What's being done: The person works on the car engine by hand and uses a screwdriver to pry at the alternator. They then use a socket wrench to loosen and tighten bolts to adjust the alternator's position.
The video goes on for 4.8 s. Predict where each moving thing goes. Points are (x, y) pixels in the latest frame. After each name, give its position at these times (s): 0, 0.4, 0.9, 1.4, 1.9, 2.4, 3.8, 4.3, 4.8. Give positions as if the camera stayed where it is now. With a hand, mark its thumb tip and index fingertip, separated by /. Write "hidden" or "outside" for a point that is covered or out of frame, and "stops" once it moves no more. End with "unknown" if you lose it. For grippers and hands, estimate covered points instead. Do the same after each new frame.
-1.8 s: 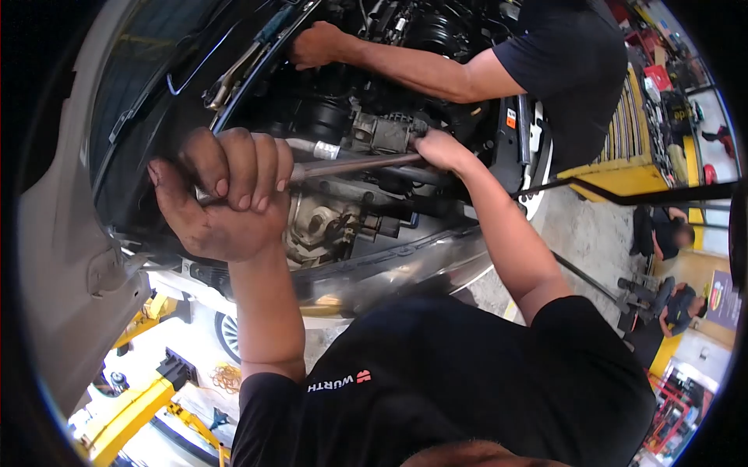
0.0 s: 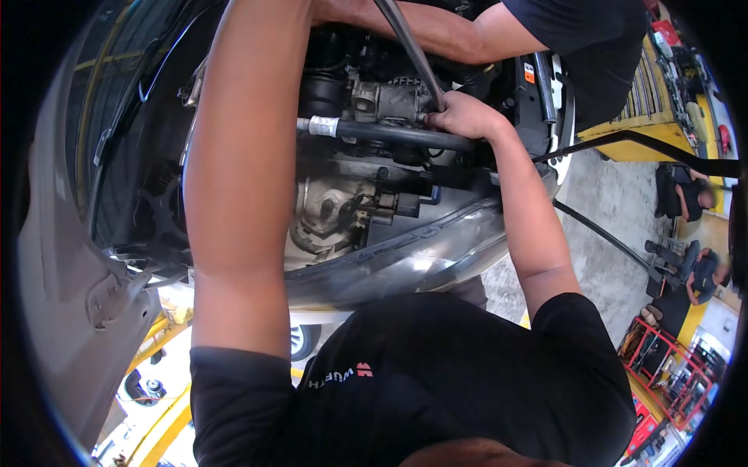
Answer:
long steel socket wrench handle: hidden hidden hidden hidden (412, 160) (402, 200) (330, 3) hidden hidden

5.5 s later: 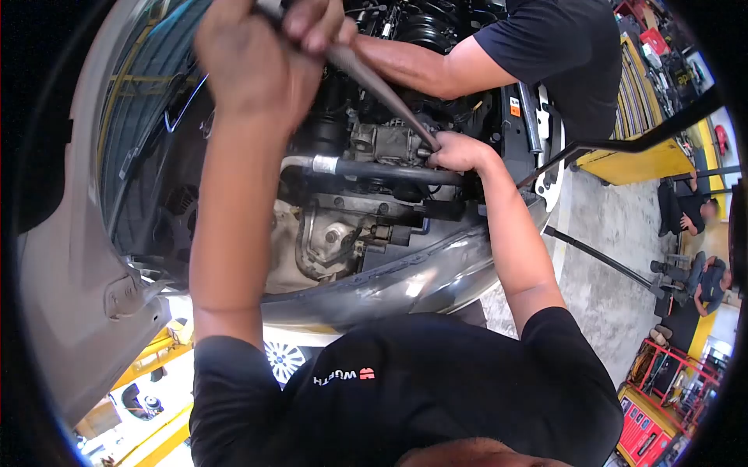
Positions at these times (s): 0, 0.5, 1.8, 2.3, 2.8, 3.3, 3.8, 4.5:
long steel socket wrench handle: (356, 70) (366, 212) (304, 221) (351, 437) outside outside outside (568, 425)
steel socket: hidden hidden (431, 131) (538, 354) outside outside (523, 438) (552, 370)
left hand: outside (226, 342)/(289, 325) (113, 427)/(147, 422) (219, 423)/(231, 431) (402, 379)/(406, 372) outside (515, 441)/(533, 434) (542, 368)/(563, 372)
right hand: (430, 163)/(435, 161) (434, 172)/(423, 153) (438, 157)/(426, 125) (576, 345)/(543, 352) unknown

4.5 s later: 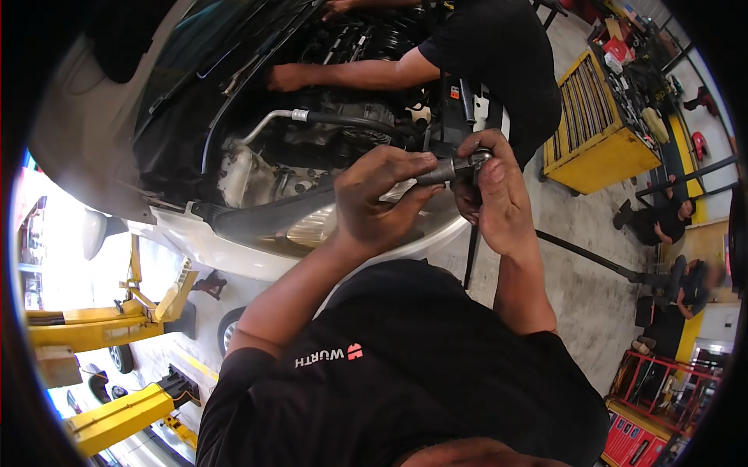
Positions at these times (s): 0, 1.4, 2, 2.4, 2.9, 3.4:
long steel socket wrench handle: (475, 233) (437, 184) (316, 117) (266, 150) (347, 86) (339, 110)
steel socket: (435, 173) (415, 127) (376, 83) (364, 70) hidden hidden
left hand: (434, 188)/(435, 157) (417, 153)/(407, 107) (306, 247)/(310, 237) (192, 211)/(201, 198) (305, 35)/(306, 49) (298, 56)/(293, 60)
right hand: (497, 159)/(459, 157) (442, 109)/(422, 111) outside (365, 62)/(358, 70) (384, 119)/(382, 125) (369, 118)/(377, 129)

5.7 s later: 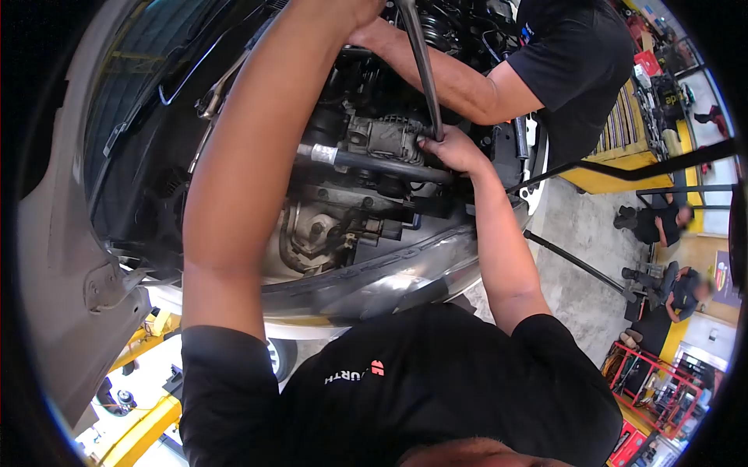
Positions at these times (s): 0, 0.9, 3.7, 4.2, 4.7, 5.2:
long steel socket wrench handle: hidden (429, 213) hidden hidden (392, 76) (365, 206)

